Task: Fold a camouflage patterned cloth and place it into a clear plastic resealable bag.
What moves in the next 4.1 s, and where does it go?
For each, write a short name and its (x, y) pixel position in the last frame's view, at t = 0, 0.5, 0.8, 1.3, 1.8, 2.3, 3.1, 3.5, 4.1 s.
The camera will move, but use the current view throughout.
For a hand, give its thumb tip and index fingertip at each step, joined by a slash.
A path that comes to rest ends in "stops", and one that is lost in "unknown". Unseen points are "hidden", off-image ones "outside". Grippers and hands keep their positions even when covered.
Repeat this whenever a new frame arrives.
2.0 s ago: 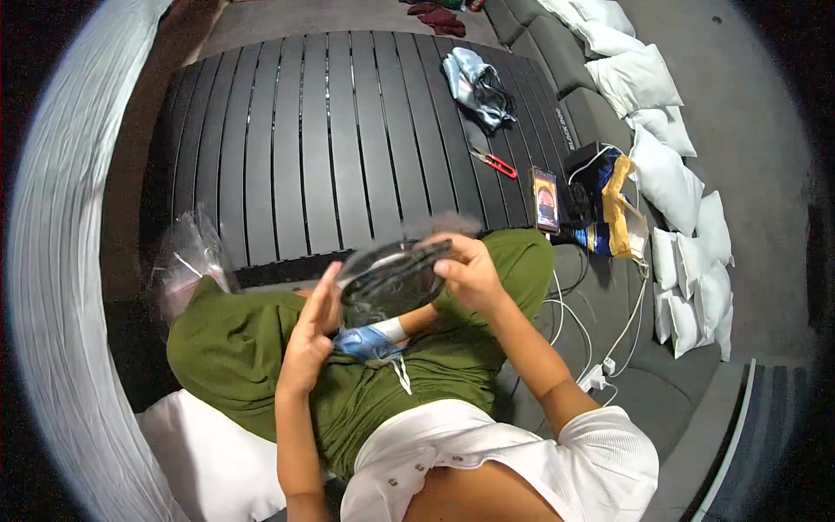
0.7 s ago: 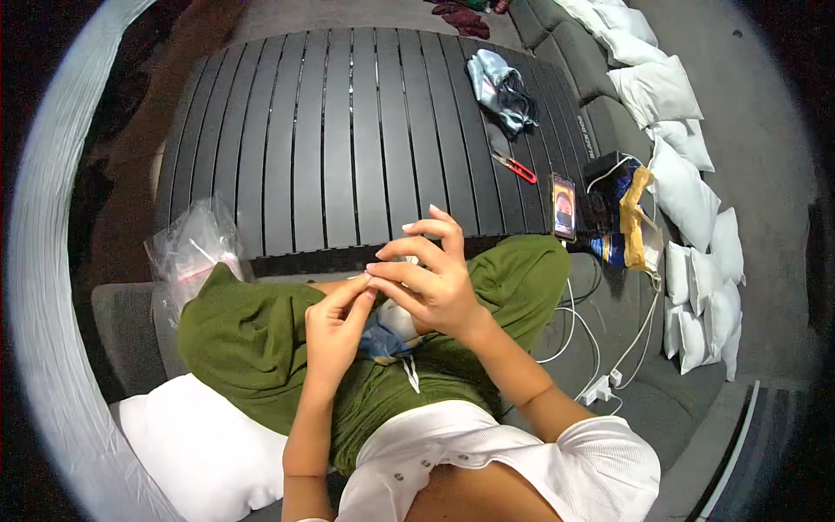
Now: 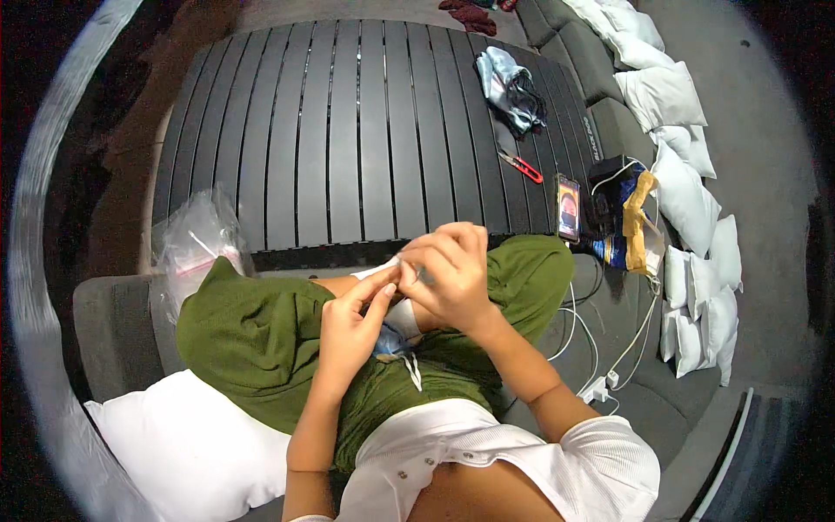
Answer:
clear plastic bag with folded camouflage cloth: hidden hidden hidden hidden (365, 278) (362, 271) (380, 273) (350, 293) (319, 275)
left hand: (386, 288)/(390, 270) (371, 286)/(375, 266) (382, 295)/(384, 278) (379, 294)/(377, 273) (344, 285)/(348, 262) (360, 285)/(359, 260) (370, 287)/(373, 261) (311, 299)/(312, 274) (273, 295)/(273, 268)
right hand: (411, 267)/(411, 260) (387, 286)/(383, 264) (390, 282)/(390, 269) (389, 283)/(390, 272) (477, 205)/(464, 204) (378, 287)/(376, 267) (395, 262)/(400, 256) (485, 193)/(480, 194) (387, 265)/(386, 257)

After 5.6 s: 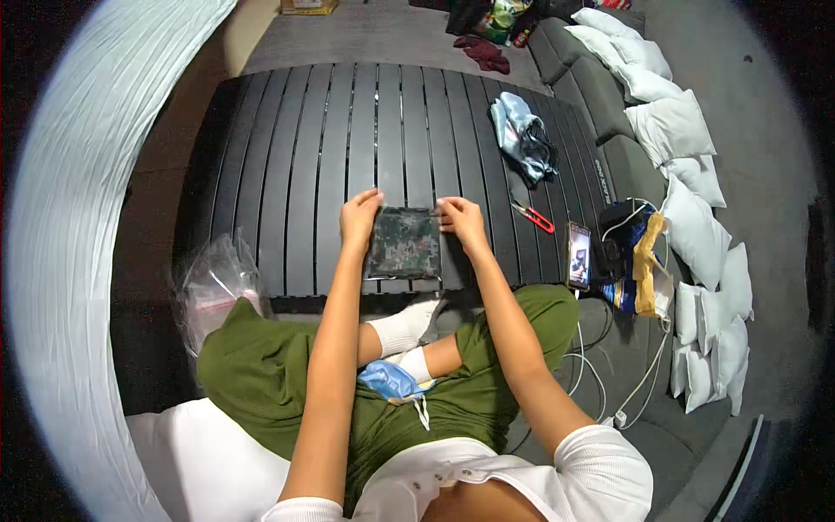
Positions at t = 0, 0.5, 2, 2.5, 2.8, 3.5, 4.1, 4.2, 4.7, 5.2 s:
clear plastic bag with folded camouflage cloth: (403, 241) (398, 225) (405, 212) (422, 281) (420, 289) (399, 256) (402, 255) (402, 254) (407, 246) (407, 238)
left hand: (379, 194)/(374, 187) (397, 228)/(395, 209) (353, 196)/(354, 193) (374, 259)/(374, 258) (370, 276)/(370, 275) (363, 209)/(362, 213) (367, 219)/(364, 218) (366, 216)/(364, 217) (370, 209)/(371, 210) (373, 199)/(375, 199)
right hand: (442, 200)/(440, 202) (406, 238)/(409, 211) (466, 205)/(461, 202) (483, 258)/(478, 257) (482, 268)/(478, 267) (438, 210)/(434, 214) (430, 218)/(429, 215) (432, 217)/(431, 214) (436, 211)/(433, 209) (438, 201)/(437, 197)

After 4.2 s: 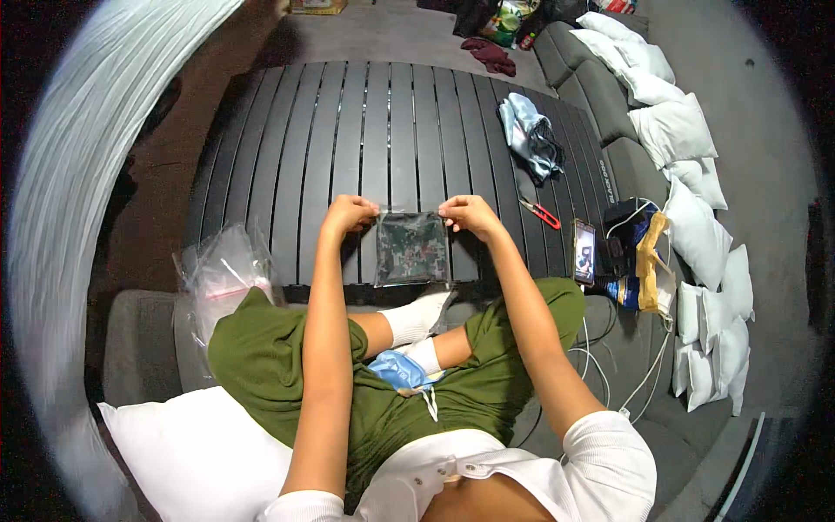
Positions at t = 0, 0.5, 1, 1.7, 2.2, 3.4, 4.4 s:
left hand: (377, 211)/(375, 211) (381, 204)/(382, 205) (385, 194)/(386, 194) (384, 197)/(383, 195) (376, 209)/(374, 207) (379, 214)/(382, 209) (434, 253)/(429, 221)
right hand: (442, 212)/(440, 210) (446, 207)/(442, 205) (448, 197)/(446, 194) (452, 198)/(450, 195) (450, 210)/(447, 206) (459, 223)/(450, 215) (446, 229)/(444, 218)

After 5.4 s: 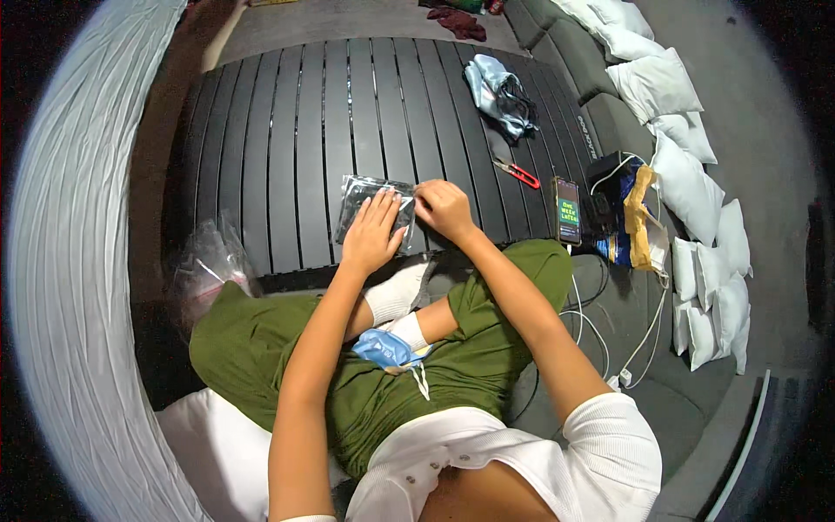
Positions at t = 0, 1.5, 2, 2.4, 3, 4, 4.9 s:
clear plastic bag with folded camouflage cloth: (376, 214) (388, 219) (389, 217) (388, 212) (385, 216) (398, 243) (397, 233)
left hand: (403, 228)/(398, 196) (410, 239)/(415, 212) (410, 240)/(417, 213) (414, 236)/(417, 210) (373, 166)/(367, 170) (358, 201)/(358, 203) (361, 187)/(362, 190)
right hand: (419, 198)/(421, 194) (413, 188)/(421, 189) (415, 180)/(423, 185) (419, 178)/(426, 183) (432, 175)/(430, 175) (437, 189)/(432, 190) (429, 186)/(425, 185)

